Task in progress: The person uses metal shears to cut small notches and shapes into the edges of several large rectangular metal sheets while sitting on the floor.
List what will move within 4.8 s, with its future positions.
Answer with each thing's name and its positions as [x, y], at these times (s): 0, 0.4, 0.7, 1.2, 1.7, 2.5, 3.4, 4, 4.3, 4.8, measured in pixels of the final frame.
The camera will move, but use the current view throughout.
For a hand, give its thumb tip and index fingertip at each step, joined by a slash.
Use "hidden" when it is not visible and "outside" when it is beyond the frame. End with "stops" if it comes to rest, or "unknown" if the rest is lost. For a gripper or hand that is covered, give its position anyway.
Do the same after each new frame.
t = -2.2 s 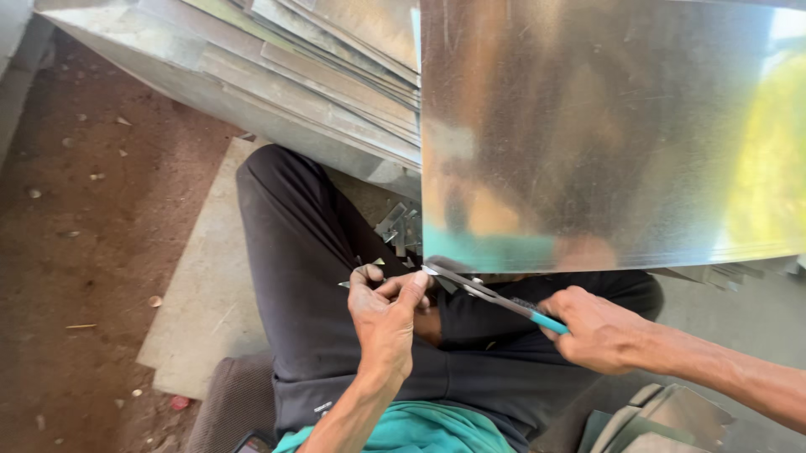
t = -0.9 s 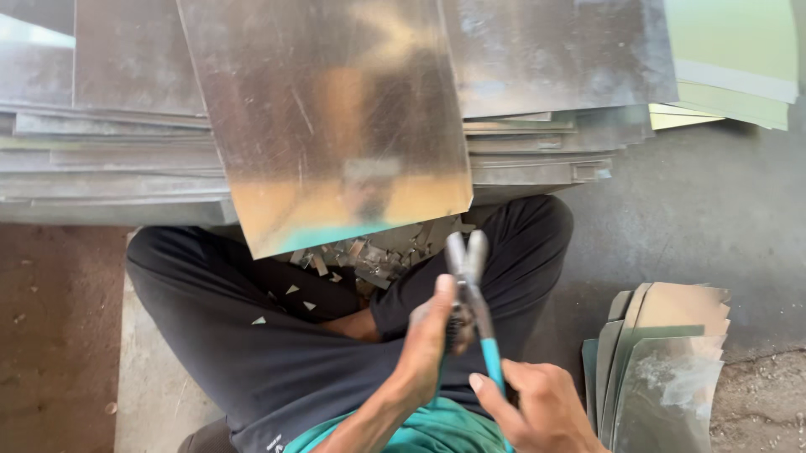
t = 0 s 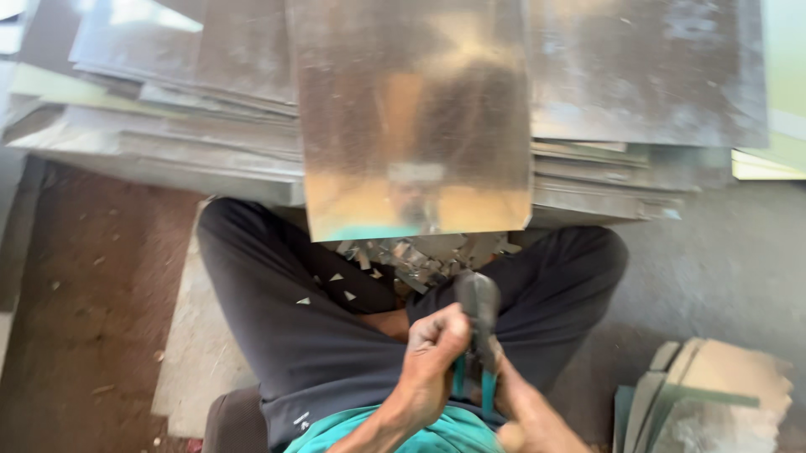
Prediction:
metal shears with teal handles: [479, 337] [502, 325] [487, 322] [480, 314] [497, 334] [543, 331] [495, 362] [454, 307] [456, 309] [453, 302]
shiny metal sheet: [413, 107] [409, 104] [491, 119] [512, 144] [549, 137] [592, 164] [499, 128] [435, 133] stops
left hand: [462, 321]/[478, 346] [328, 220]/[336, 220] [430, 240]/[432, 248] [446, 242]/[446, 244] [452, 171]/[449, 206] [556, 262]/[544, 222] [396, 209]/[389, 200] [405, 255]/[370, 189] [406, 252]/[382, 205] [419, 264]/[412, 270]
right hand: [479, 396]/[463, 357] [492, 389]/[480, 366] [495, 392]/[472, 346] [484, 365]/[472, 350] [497, 392]/[478, 361] [521, 384]/[514, 354] [506, 422]/[487, 387] [467, 370]/[441, 316] [469, 368]/[450, 334] [467, 352]/[460, 338]

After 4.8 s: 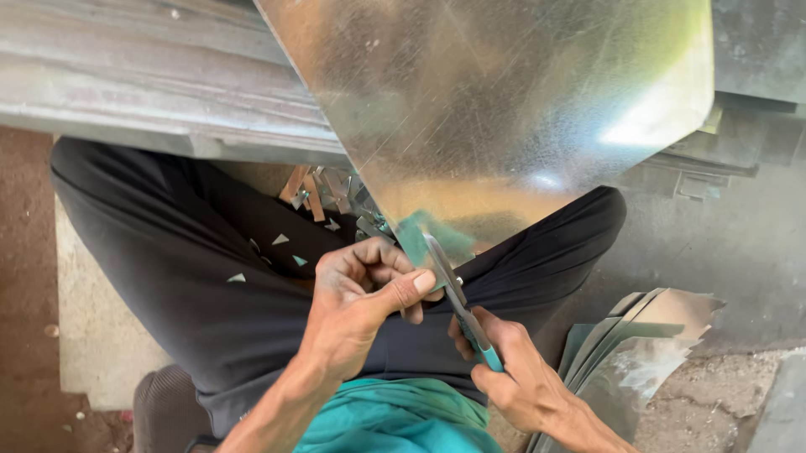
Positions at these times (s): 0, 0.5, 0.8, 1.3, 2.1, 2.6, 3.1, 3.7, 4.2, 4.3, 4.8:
metal shears with teal handles: [458, 302] [471, 308] [466, 294] [487, 339] [504, 330] [526, 318] [537, 306] [502, 331] [501, 298] stops
shiny metal sheet: [491, 101] [507, 92] [521, 80] [511, 26] [447, 80] [486, 103] [488, 110] [474, 82] [450, 100] [459, 104] [451, 91]
left hand: [427, 278]/[416, 283] [461, 298]/[449, 299] [410, 262]/[396, 242] [430, 201]/[428, 148] [558, 245]/[535, 213] [549, 272]/[516, 245] [537, 271]/[525, 264] [523, 242]/[503, 223] [543, 254]/[490, 182] [544, 250]/[503, 174] [564, 260]/[515, 181]
right hand: [478, 370]/[467, 346] [492, 365]/[485, 351] [495, 359]/[491, 350] [468, 365]/[461, 357] [478, 385]/[465, 333] [505, 392]/[489, 320] [522, 381]/[509, 344] [493, 407]/[475, 334] [492, 390]/[467, 306] [496, 381]/[468, 308] [490, 356]/[480, 350]

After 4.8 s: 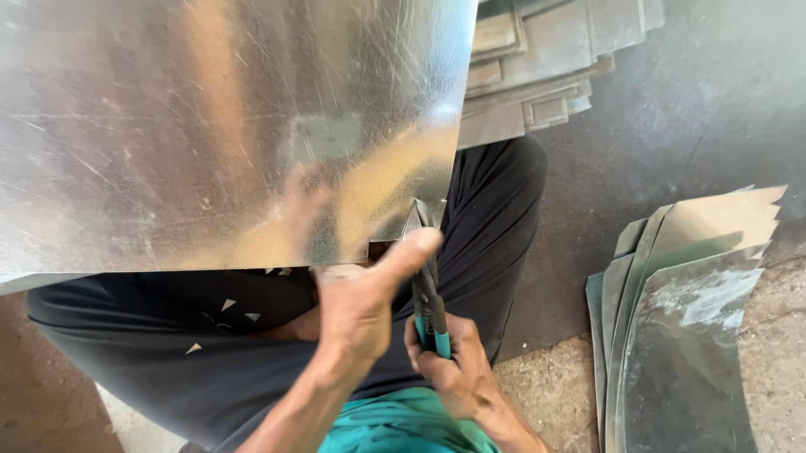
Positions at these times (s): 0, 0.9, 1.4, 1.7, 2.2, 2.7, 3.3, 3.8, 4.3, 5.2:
metal shears with teal handles: [428, 296] [524, 276] [528, 212] [535, 209] [539, 253] [455, 260] [332, 271] [323, 271] [330, 268] [403, 261]
shiny metal sheet: [227, 132] [209, 109] [228, 127] [230, 131] [179, 100] outside [108, 75] [117, 95] [103, 113] [200, 179]
left hand: [425, 243]/[372, 178] [405, 238]/[393, 223] [419, 221]/[401, 208] [420, 219]/[403, 209] [270, 234]/[292, 196] [458, 161]/[461, 90] [188, 265]/[197, 242] [181, 259]/[181, 223] [114, 215]/[161, 264] [334, 212]/[339, 196]
right hand: [430, 354]/[423, 349] [551, 335]/[539, 307] [591, 258]/[556, 231] [600, 244]/[564, 225] [566, 251]/[560, 244] unknown

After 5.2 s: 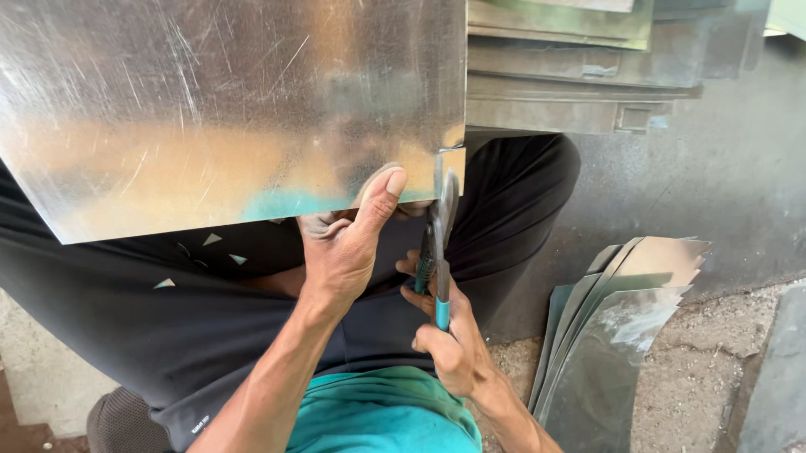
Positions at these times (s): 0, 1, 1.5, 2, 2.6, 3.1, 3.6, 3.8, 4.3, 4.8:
metal shears with teal handles: [437, 252] [437, 236] [431, 257] [458, 272] [459, 246] [412, 278] [295, 224] [279, 227] [351, 229] [398, 288]
shiny metal sheet: [239, 101] [223, 92] [103, 45] [267, 48] [315, 61] [221, 56] outside outside outside outside
left hand: [397, 185]/[396, 167] [381, 183]/[379, 163] [358, 166]/[348, 162] [362, 184]/[371, 169] [461, 186]/[454, 170] [350, 184]/[355, 174] [134, 232]/[70, 169] [133, 241]/[85, 175] [202, 239]/[195, 177] [312, 201]/[318, 195]
right hand: [424, 338]/[410, 253] [426, 307]/[423, 285] [435, 322]/[439, 312] [432, 338]/[415, 312] [426, 320]/[416, 303] [408, 351]/[389, 323] [351, 296]/[318, 241] [328, 294]/[299, 240] [384, 287]/[382, 282] [401, 355]/[397, 346]

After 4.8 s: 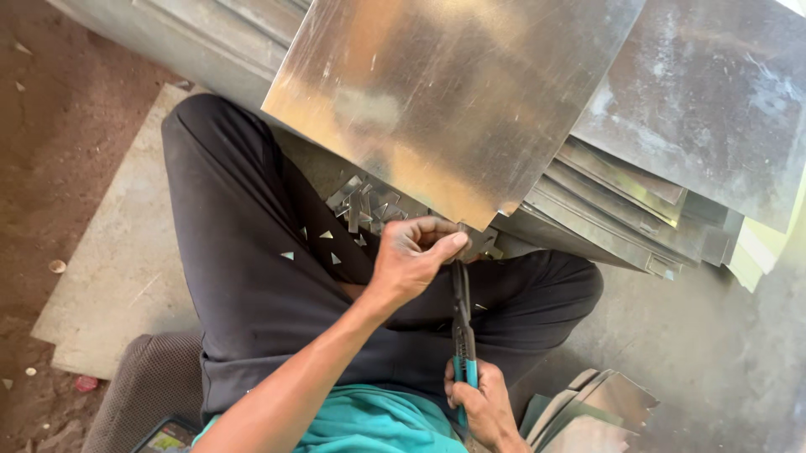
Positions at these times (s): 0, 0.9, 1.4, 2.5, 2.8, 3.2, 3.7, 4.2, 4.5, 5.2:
metal shears with teal handles: [462, 327] [399, 269] [392, 255] hidden hidden hidden hidden [445, 377] stops
shiny metal sheet: [460, 82] [539, 125] [544, 124] outside outside outside outside outside stops
left hand: [461, 235]/[460, 232] [361, 202]/[361, 186] [363, 205]/[321, 187] outside outside outside [675, 356]/[669, 361] [493, 312]/[503, 310] [396, 260]/[395, 234] [371, 266]/[382, 235]
right hand: [454, 386]/[447, 379] [410, 338]/[395, 309] [408, 311]/[399, 303] [756, 289]/outside outside outside [515, 413]/[526, 426] [518, 382]/[522, 366] [497, 350]/[509, 336] [495, 337]/[507, 332]

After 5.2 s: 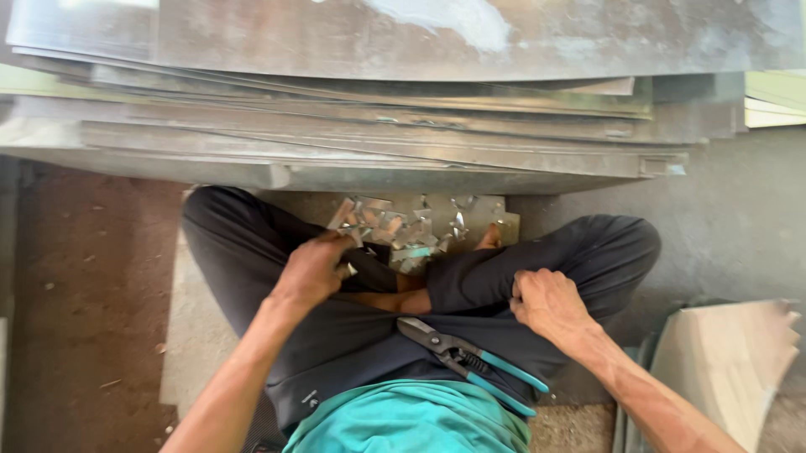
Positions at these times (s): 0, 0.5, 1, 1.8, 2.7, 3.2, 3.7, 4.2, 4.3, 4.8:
metal shears with teal handles: [463, 357] [463, 357] [463, 357] [463, 357] [463, 357] [456, 351] [407, 300] [355, 259] [350, 254] [354, 244]
metal sheet with white patch: [466, 31] [466, 31] [466, 31] [466, 31] [466, 31] outside [379, 46] [327, 62] [316, 63] [288, 53]
left hand: [350, 273]/[351, 241] [308, 280]/[301, 261] [323, 234]/[303, 228] [437, 315]/[447, 285] [209, 169]/[219, 146] [132, 71]/[131, 82] [212, 239]/[215, 229] [221, 248]/[216, 242] [221, 249]/[204, 250] [212, 245]/[202, 251]
right hand: [512, 305]/[524, 297] [511, 306]/[516, 310] [501, 308]/[501, 307] [472, 234]/[489, 212] [474, 320]/[486, 315] [513, 366]/[507, 345] [431, 339]/[419, 330] [423, 293]/[388, 263] [423, 286]/[393, 257] [428, 261]/[427, 257]

